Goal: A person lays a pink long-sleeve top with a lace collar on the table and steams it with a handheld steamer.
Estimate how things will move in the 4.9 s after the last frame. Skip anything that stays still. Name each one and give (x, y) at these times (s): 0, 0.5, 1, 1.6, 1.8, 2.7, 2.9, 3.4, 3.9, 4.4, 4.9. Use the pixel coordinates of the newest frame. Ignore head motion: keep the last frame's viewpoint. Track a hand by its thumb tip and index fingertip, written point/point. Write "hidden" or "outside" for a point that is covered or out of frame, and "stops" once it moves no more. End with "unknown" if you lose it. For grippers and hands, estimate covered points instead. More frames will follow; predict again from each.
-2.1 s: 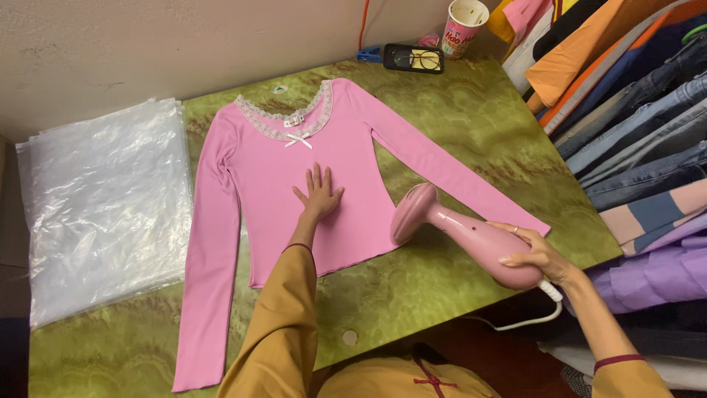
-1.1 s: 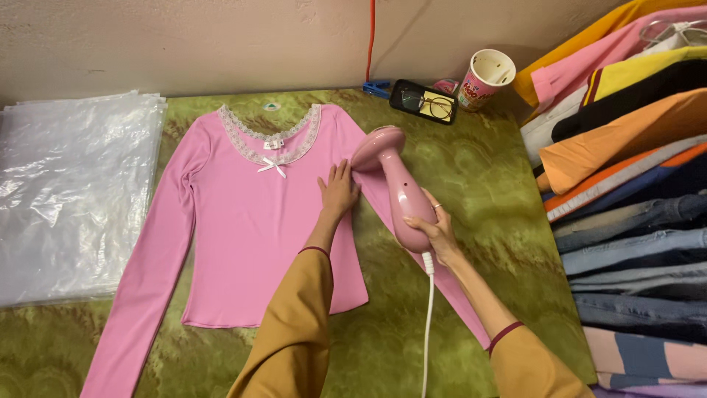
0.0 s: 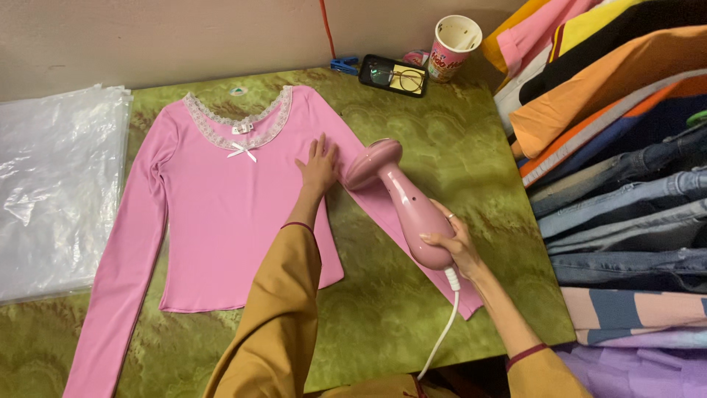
pink handheld steamer: (407, 203) (418, 229) (463, 268) (507, 309) (507, 312) (556, 367) (571, 377) (455, 341) outside outside outside
left hand: (338, 165)/(336, 147) (362, 190)/(365, 166) (371, 197)/(369, 172) (413, 232)/(402, 202) (418, 245)/(413, 215) (439, 260)/(426, 230) (437, 256)/(425, 229) (453, 334)/(448, 321) outside/(201, 384) outside outside
right hand: (419, 242)/(425, 203) (431, 271)/(439, 230) (484, 317)/(488, 269) (535, 357)/(533, 304) (532, 364)/(528, 311) outside/(575, 362) outside/(597, 375) outside/(476, 349) outside outside (120, 397)/(97, 379)

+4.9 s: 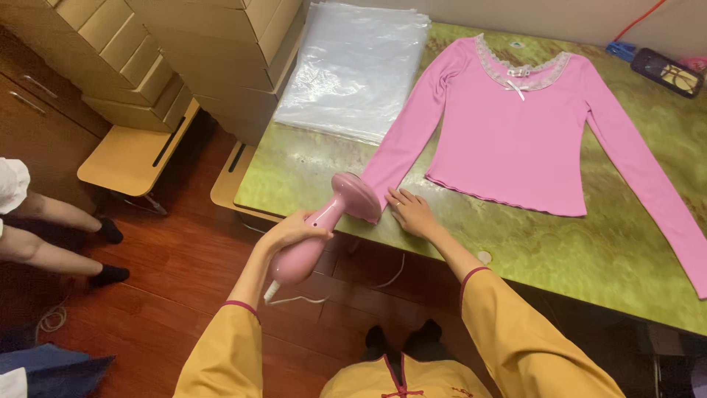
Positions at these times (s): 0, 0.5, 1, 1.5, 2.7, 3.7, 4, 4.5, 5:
pink handheld steamer: (319, 224) (326, 216) (388, 183) (378, 201) (425, 117) (414, 101) (415, 88) (429, 64) (447, 47)
left hand: (331, 245)/(327, 237) (340, 232)/(332, 225) (385, 168)/(388, 176) (365, 214)/(364, 179) (387, 179)/(383, 148) (399, 120)/(399, 98) (397, 126)/(398, 107) (402, 108)/(399, 95) (413, 108)/(405, 92)
right hand: (395, 216)/(386, 196) (398, 218)/(395, 192) (363, 197)/(388, 180) (362, 222)/(383, 199) (412, 128)/(425, 122) (400, 113)/(414, 106) (403, 96)/(415, 93) (418, 67)/(430, 71) (435, 50)/(448, 55)

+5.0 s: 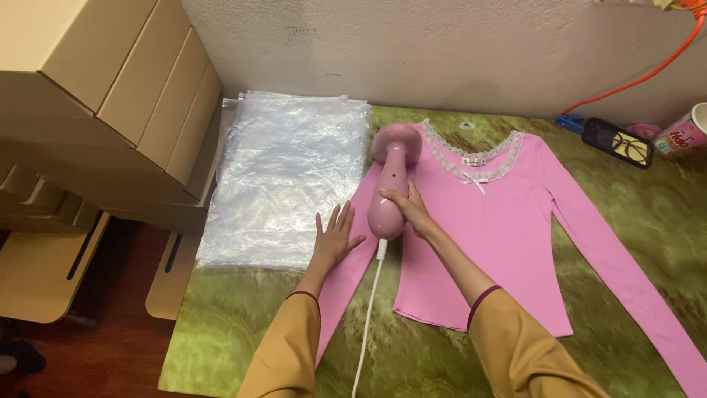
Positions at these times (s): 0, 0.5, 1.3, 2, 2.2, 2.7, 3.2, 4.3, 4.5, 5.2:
pink handheld steamer: (393, 177) (389, 198) (401, 203) (412, 214) (414, 210) (471, 229) (459, 212) (441, 154) (458, 181) (454, 240)
left hand: (365, 235)/(353, 210) (365, 236)/(353, 209) (373, 225)/(365, 202) (368, 227)/(360, 201) (369, 226)/(360, 201) (386, 220)/(374, 198) (410, 218)/(405, 196) (413, 188)/(406, 175) (407, 187)/(405, 173) (404, 203)/(407, 188)
right hand: (380, 189)/(395, 179) (382, 215)/(391, 197) (396, 224)/(408, 198) (419, 237)/(416, 205) (423, 232)/(418, 201) (474, 256)/(474, 222) (459, 234)/(465, 208) (436, 170)/(446, 148) (454, 199)/(463, 175) (455, 264)/(458, 233)

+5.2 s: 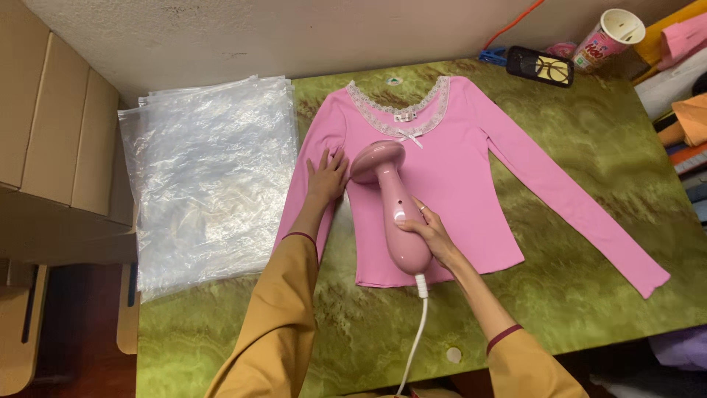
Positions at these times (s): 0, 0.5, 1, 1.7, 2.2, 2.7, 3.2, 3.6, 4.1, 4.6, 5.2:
pink handheld steamer: (395, 205) (397, 241) (427, 284) (467, 327) (491, 329) (533, 341) (552, 336) (560, 327) (601, 334) (510, 288) (490, 258)
left hand: (348, 177)/(348, 161) (345, 201)/(351, 183) (357, 220)/(360, 198) (367, 251)/(363, 228) (384, 259)/(379, 233) (387, 266)/(378, 241) (417, 287)/(394, 251) (445, 302)/(415, 258) unknown
right hand: (400, 229)/(400, 196) (401, 269)/(398, 232) (440, 315)/(424, 271) (492, 359)/(462, 315) (512, 364)/(482, 316) (558, 375)/(523, 327) (578, 370)/(545, 323) (592, 358)/(562, 313) (623, 367)/(596, 317) (526, 320)/(510, 276) (498, 287)/(487, 245)

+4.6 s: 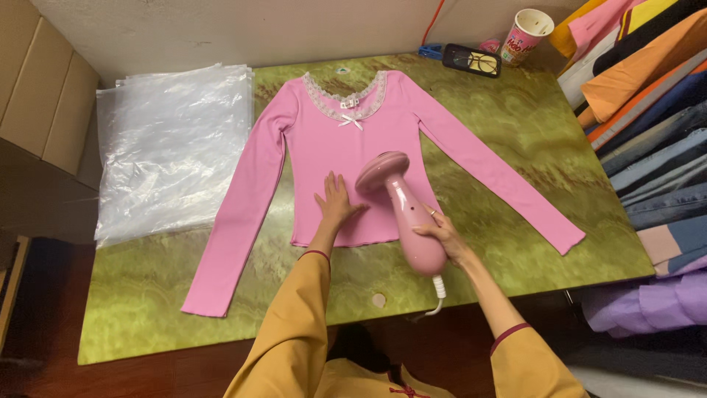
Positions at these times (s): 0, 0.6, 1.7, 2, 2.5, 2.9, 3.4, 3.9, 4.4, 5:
pink handheld steamer: (405, 210) (395, 196) (386, 153) (352, 150) (327, 119) (324, 114) (396, 144) (396, 118) (396, 98) (459, 145)
left hand: (367, 209)/(340, 176) (363, 185)/(334, 156) (336, 146)/(315, 124) (324, 137)/(305, 119) (314, 141)/(294, 119) (312, 141)/(293, 119) (365, 131)/(345, 107) (374, 137)/(353, 107) (375, 135)/(354, 106) (377, 129)/(368, 118)
right hand: (414, 232)/(410, 204) (394, 208)/(395, 182) (382, 155)/(386, 136) (350, 153)/(352, 132) (321, 118)/(326, 101) (318, 114)/(324, 99) (389, 144)/(395, 125) (390, 111)/(397, 97) (392, 92)/(398, 78) (456, 162)/(464, 127)

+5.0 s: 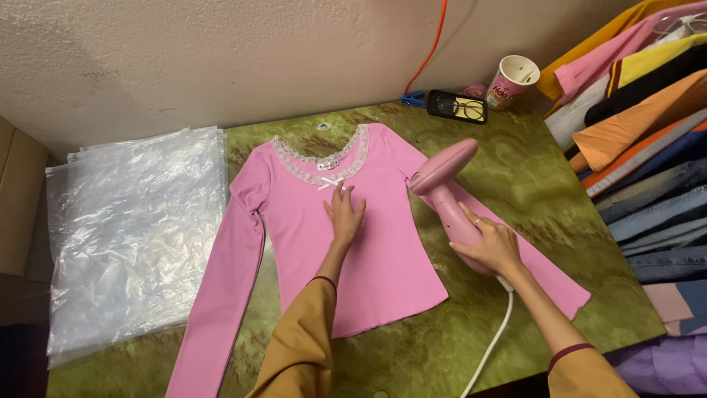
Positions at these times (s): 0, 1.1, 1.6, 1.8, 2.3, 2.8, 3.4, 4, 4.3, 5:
pink handheld steamer: (454, 211) (516, 201) (527, 192) stops
pink long-sleeve top with lace collar: (342, 229) (342, 229) (342, 229) (342, 229) (342, 229) (342, 224) (343, 255) (405, 324) outside outside
left hand: (365, 201)/(354, 187) (484, 229)/(444, 209) (435, 218)/(406, 204) (372, 215)/(356, 206) (266, 177)/(262, 170) (269, 160)/(262, 162) (330, 174)/(327, 178) (368, 228)/(362, 217) outside/(544, 362) outside
right hand: (456, 247)/(461, 206) (552, 235)/(551, 205) (515, 226)/(531, 182) (447, 216)/(453, 182) (389, 157)/(389, 144) (380, 142)/(388, 140) (335, 181)/(337, 172) (421, 259)/(409, 251) (500, 328)/(486, 300) outside

